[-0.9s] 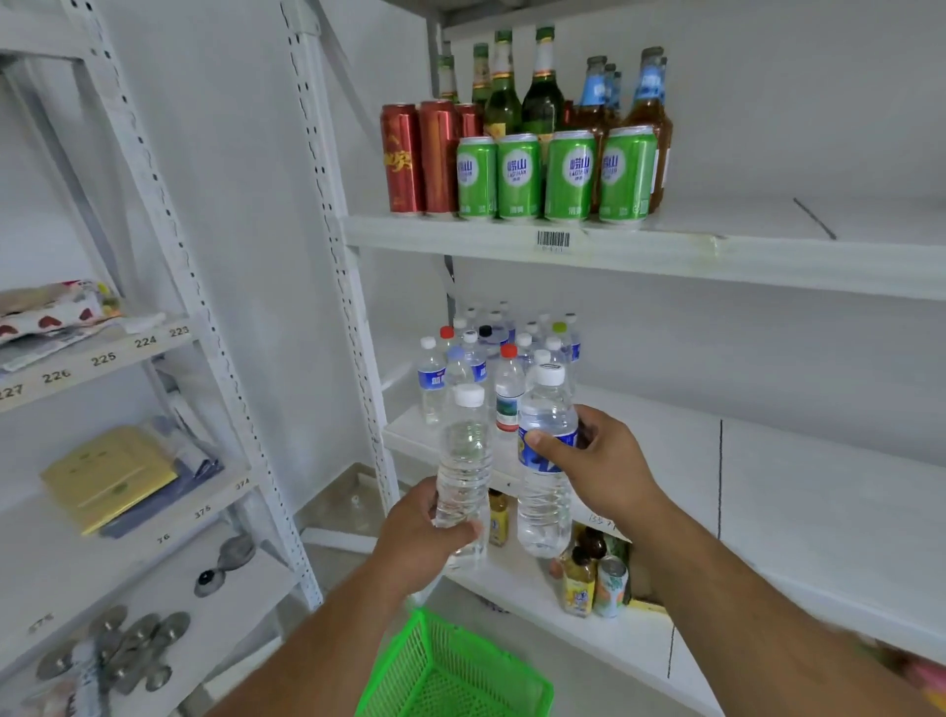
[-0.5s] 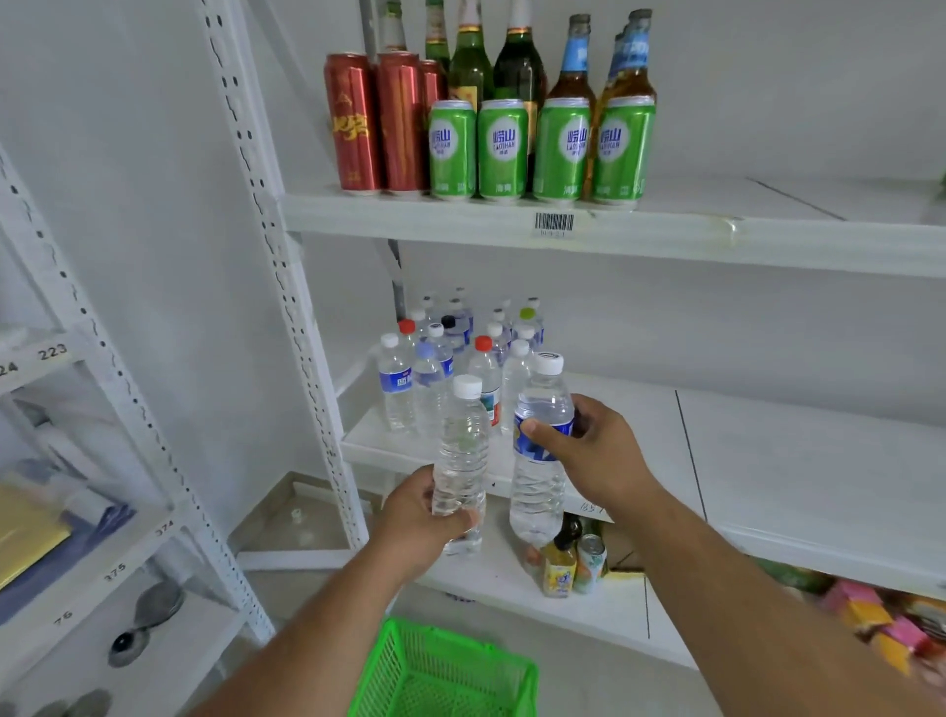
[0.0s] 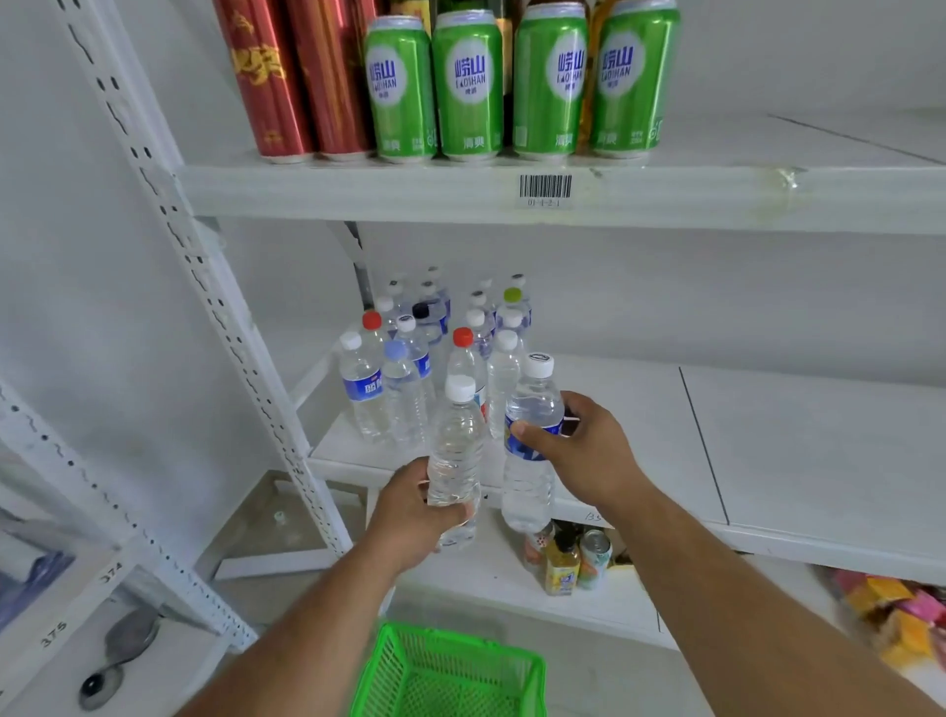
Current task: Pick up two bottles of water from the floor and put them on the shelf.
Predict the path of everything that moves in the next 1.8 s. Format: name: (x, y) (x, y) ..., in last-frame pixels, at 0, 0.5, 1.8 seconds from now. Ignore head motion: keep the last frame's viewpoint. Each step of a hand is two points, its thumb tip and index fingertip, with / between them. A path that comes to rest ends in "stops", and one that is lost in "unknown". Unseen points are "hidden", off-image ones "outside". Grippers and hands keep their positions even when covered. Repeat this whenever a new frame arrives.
clear unlabeled water bottle: (455, 461) (447, 428) (461, 412)
water bottle with blue label: (532, 444) (507, 415) (487, 399)
left hand: (471, 511)/(460, 479) (455, 465)/(446, 437) (469, 447)/(459, 417)
right hand: (517, 422)/(531, 405) (496, 408)/(508, 393) (472, 401)/(487, 379)

